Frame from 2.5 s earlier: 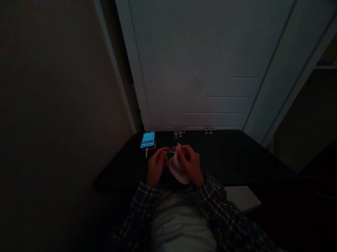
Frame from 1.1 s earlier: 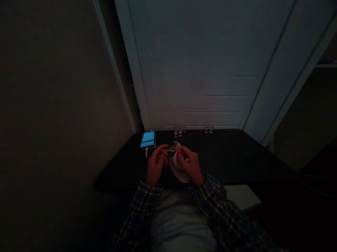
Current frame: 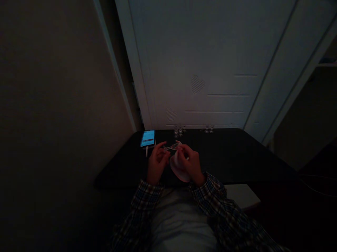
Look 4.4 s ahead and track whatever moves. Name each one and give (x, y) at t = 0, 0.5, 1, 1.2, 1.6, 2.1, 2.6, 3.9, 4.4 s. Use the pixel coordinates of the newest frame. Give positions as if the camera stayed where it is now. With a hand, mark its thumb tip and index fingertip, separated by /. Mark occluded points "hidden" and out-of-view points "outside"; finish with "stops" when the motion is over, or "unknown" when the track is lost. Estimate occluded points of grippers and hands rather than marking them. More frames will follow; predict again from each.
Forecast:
left hand: (170, 153)/(167, 144) (169, 153)/(169, 150) (169, 152)/(166, 142) (170, 153)/(166, 143) (168, 152)/(169, 149) (168, 152)/(169, 148) (169, 152)/(168, 147) (174, 155)/(174, 153) (170, 153)/(171, 152)
right hand: (180, 151)/(176, 149) (181, 150)/(177, 147) (181, 150)/(177, 148) (181, 150)/(177, 148) (182, 150)/(176, 147) (181, 149)/(179, 147) stops

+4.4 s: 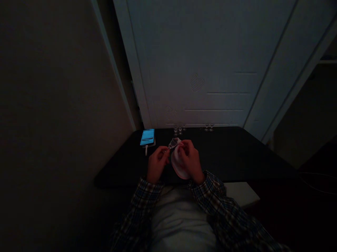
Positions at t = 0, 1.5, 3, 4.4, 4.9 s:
small clear stemmed glass: (172, 144) (173, 152) (173, 149) (173, 154) (174, 149)
pink and white cloth: (179, 161) (178, 166) (177, 165) (178, 168) (175, 164)
right hand: (181, 148)/(180, 144) (179, 148)/(179, 145) (178, 148)/(180, 145) (176, 150)/(178, 150) (174, 154)/(175, 145)

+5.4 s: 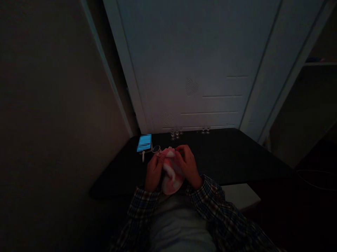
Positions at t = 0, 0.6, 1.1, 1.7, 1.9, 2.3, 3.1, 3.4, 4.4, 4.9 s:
small clear stemmed glass: (156, 150) (158, 150) (160, 151) (171, 158) (168, 155) (165, 155) (167, 154) stops
left hand: (164, 156)/(167, 152) (163, 156)/(167, 153) (165, 157)/(168, 156) (171, 162)/(174, 160) (169, 160)/(172, 158) (168, 159)/(170, 160) (170, 159)/(170, 159) (171, 159)/(171, 158) (171, 160)/(173, 161) (171, 160)/(173, 163)
right hand: (177, 152)/(176, 150) (177, 153)/(175, 155) (184, 150)/(181, 152) (181, 150)/(180, 151) (178, 152)/(176, 153) (176, 154)/(173, 154) (179, 152)/(173, 153) (178, 154)/(173, 152) (175, 156)/(173, 152) (175, 155)/(172, 152)

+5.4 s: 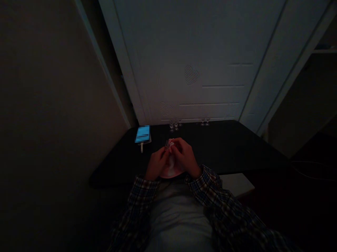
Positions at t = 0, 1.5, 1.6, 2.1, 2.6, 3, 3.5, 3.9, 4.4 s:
left hand: (170, 151)/(171, 154) (170, 151)/(172, 152) (170, 151)/(171, 150) (170, 150)/(172, 149) (171, 150)/(172, 148) (171, 151)/(169, 148) (171, 151)/(172, 149) (170, 151)/(171, 149) (169, 152)/(166, 144)

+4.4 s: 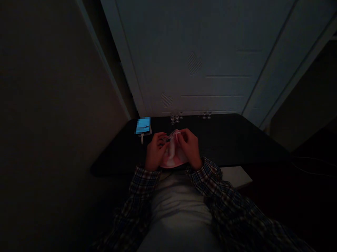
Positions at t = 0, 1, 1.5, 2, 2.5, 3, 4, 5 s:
left hand: (170, 143)/(167, 135) (171, 142)/(167, 135) (168, 140)/(169, 139) (169, 141)/(169, 138) (169, 141)/(168, 134) (171, 143)/(170, 136) (167, 140)/(167, 132) (169, 141)/(168, 142)

